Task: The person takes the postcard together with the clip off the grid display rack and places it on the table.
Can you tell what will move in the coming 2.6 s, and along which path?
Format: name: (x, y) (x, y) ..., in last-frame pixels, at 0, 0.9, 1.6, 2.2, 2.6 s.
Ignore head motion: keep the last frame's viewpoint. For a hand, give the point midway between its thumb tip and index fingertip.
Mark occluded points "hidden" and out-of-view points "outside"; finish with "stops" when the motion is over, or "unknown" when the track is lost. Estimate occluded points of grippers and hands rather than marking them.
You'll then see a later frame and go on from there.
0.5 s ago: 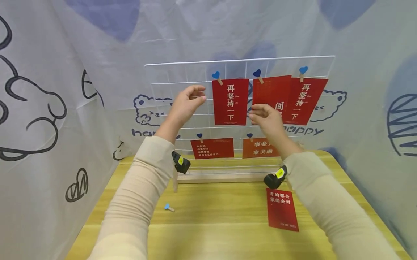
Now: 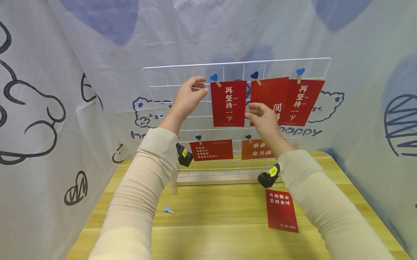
left hand: (206, 87) (214, 81) (216, 80) (218, 75) (220, 75)

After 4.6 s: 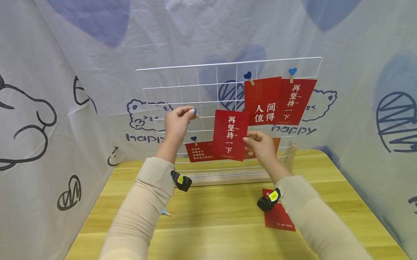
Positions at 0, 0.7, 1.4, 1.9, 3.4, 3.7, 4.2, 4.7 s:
red postcard reading 再坚持一下: (230, 135) (236, 153) (239, 169) (241, 180) (243, 200) (244, 200) (245, 204) (246, 205)
wooden clip with blue heart: (195, 113) (190, 153) (176, 178) (166, 192) (162, 220) stops
left hand: (194, 111) (188, 148) (177, 174) (168, 187) (161, 215) stops
right hand: (241, 136) (248, 150) (249, 164) (251, 175) (250, 192) (252, 192) (252, 193) (254, 195)

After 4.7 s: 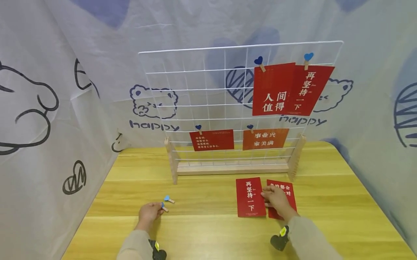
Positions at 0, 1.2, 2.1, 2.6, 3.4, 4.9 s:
left hand: (163, 201) (166, 180) (185, 153) (197, 136) (217, 108) (244, 71)
right hand: (258, 187) (260, 180) (263, 157) (268, 142) (275, 122) (287, 111)

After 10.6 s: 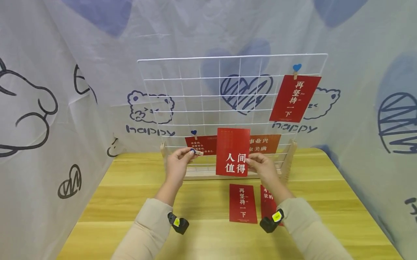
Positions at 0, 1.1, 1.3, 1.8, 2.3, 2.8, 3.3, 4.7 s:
red postcard reading 人间值得: (233, 152) (218, 175) (217, 179) (216, 188) (214, 195) (213, 200) (211, 202) (211, 205)
wooden clip with navy heart: (196, 152) (158, 191) (153, 197) (147, 204) (143, 212) (143, 219) stops
left hand: (193, 149) (159, 186) (155, 192) (150, 199) (146, 206) (144, 213) (143, 216) (141, 210)
right hand: (242, 157) (229, 174) (228, 178) (226, 183) (223, 188) (222, 191) (220, 195) (226, 194)

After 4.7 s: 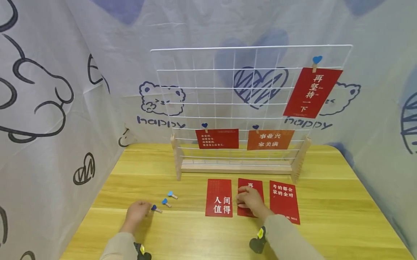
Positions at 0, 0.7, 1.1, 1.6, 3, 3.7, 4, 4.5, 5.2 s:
left hand: (151, 200) (169, 179) (179, 168) (196, 152) (240, 121) (259, 106) (270, 97) (290, 79) (308, 66)
right hand: (235, 188) (243, 177) (251, 168) (261, 156) (292, 136) (303, 123) (308, 119) (315, 112) (315, 110)

